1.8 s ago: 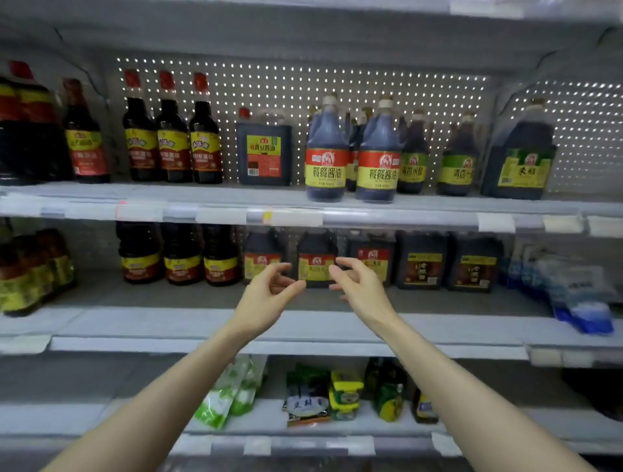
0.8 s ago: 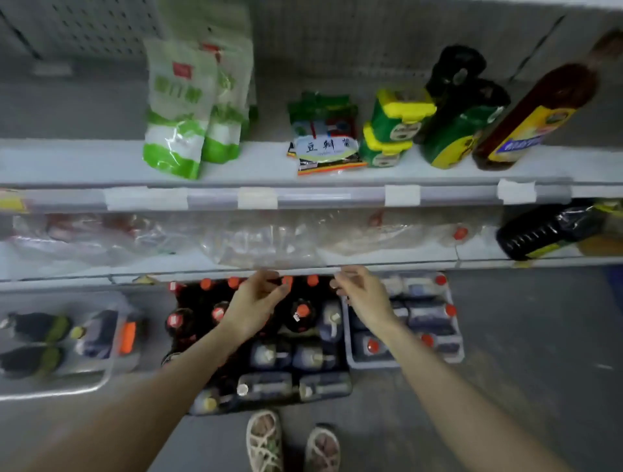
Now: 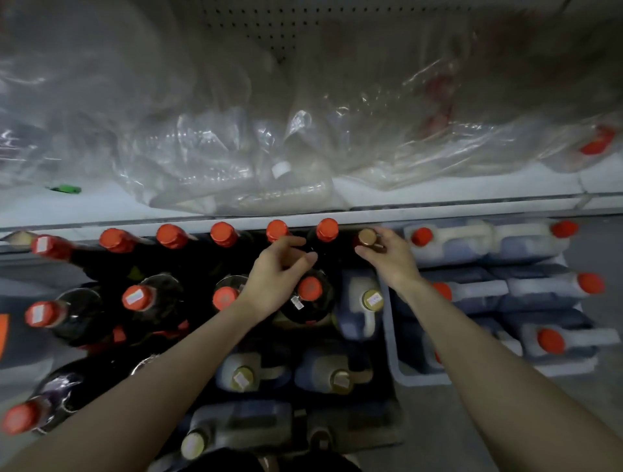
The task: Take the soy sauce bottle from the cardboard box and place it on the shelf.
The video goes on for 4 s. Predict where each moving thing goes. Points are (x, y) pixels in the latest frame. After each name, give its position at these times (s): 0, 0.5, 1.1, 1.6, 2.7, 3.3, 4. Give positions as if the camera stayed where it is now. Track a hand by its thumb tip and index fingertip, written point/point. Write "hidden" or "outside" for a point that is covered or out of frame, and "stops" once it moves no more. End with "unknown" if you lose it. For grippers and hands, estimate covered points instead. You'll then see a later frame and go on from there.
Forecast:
soy sauce bottle with gold-topped cap and yellow-orange label: (360, 255) (368, 231) hidden hidden hidden hidden hidden
right hand: (356, 251)/(361, 235) (372, 216)/(378, 200) unknown

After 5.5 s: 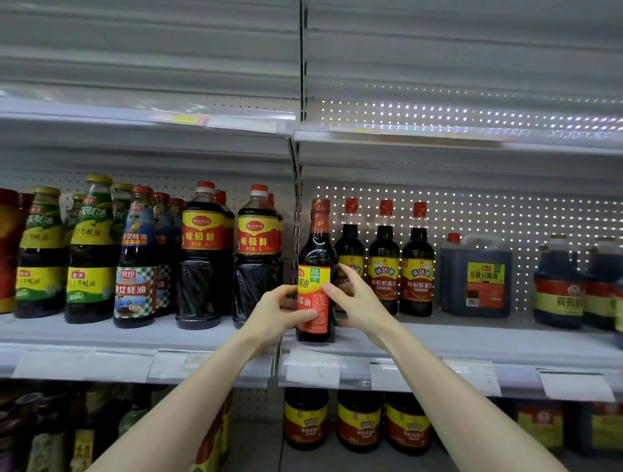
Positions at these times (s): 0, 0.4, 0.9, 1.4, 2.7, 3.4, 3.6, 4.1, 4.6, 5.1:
left hand: (317, 309)/(312, 287) (314, 308)/(309, 283) (313, 306)/(304, 280) (314, 308)/(310, 282) (314, 307)/(309, 281) (307, 286)/(295, 270) (345, 295)/(336, 284) outside/(562, 445) outside outside
right hand: (323, 280)/(334, 259) (325, 287)/(332, 265) (326, 291)/(333, 275) (327, 292)/(332, 278) (329, 294)/(333, 279) (359, 283)/(364, 271) (396, 294)/(397, 282) outside outside outside

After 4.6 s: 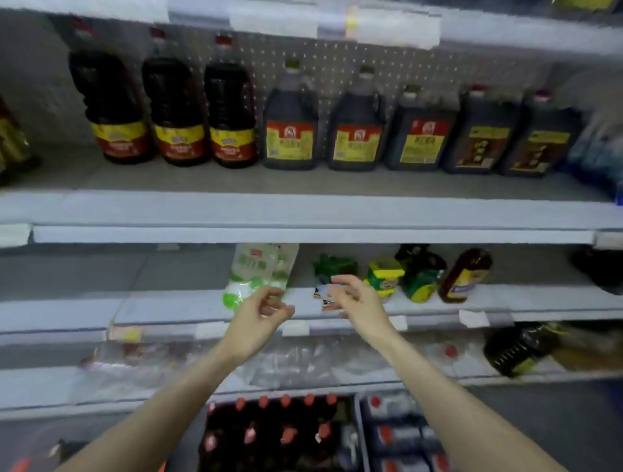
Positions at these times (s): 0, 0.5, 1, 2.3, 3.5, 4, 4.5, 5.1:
red-capped soy sauce bottle with yellow and dark red label: (330, 410) (330, 410) (330, 410) (349, 359) hidden hidden outside outside
left hand: (297, 307)/(287, 294) (291, 379)/(289, 371) (307, 412)/(303, 407) (334, 359)/(325, 348) outside outside outside outside
right hand: (328, 286)/(328, 280) (319, 366)/(321, 364) (329, 403)/(332, 399) (348, 333)/(353, 328) unknown

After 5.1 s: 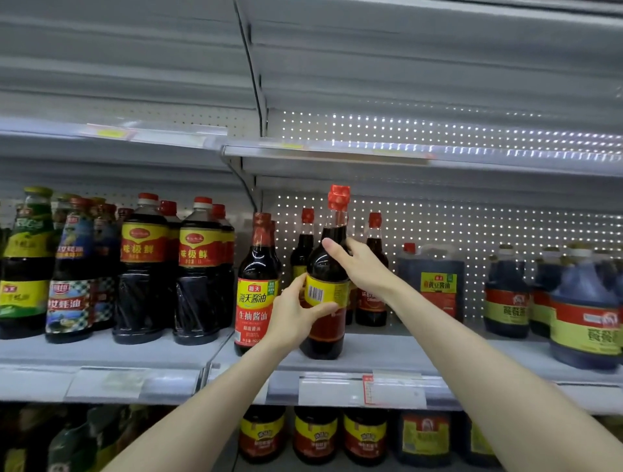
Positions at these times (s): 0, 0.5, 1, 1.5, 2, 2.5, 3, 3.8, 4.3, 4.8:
red-capped soy sauce bottle with yellow and dark red label: (328, 281) (320, 284) (321, 283) (319, 283) (320, 284) (319, 284) (317, 284) (314, 283) (308, 280) (308, 278)
left hand: (336, 301)/(321, 277) (324, 299)/(307, 273) (312, 283)/(313, 270) (307, 285)/(303, 275) (313, 293)/(305, 281) (309, 289)/(300, 278) (307, 294)/(303, 283) (305, 288)/(301, 280) (305, 287)/(305, 279) (301, 285)/(313, 287)
right hand: (318, 232)/(321, 241) (324, 240)/(325, 244) (334, 279)/(340, 269) (338, 280)/(334, 275) (336, 280)/(342, 269) (327, 286)/(334, 273) (329, 284)/(337, 275) (339, 281)/(326, 286) (331, 279)/(320, 282) (328, 279)/(316, 283)

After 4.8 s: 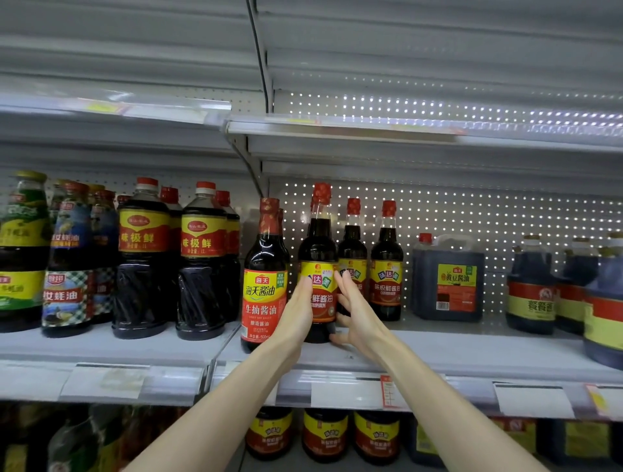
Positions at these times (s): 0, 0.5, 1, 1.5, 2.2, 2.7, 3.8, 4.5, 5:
left hand: (310, 277)/(324, 279) (309, 275)/(320, 276) (309, 276)/(319, 277) (313, 274)/(322, 273) (365, 311)/(347, 293) outside outside outside outside
right hand: (341, 271)/(327, 275) (339, 270)/(327, 274) (339, 271)/(327, 278) (338, 271)/(328, 275) (394, 298)/(389, 285) outside outside outside outside

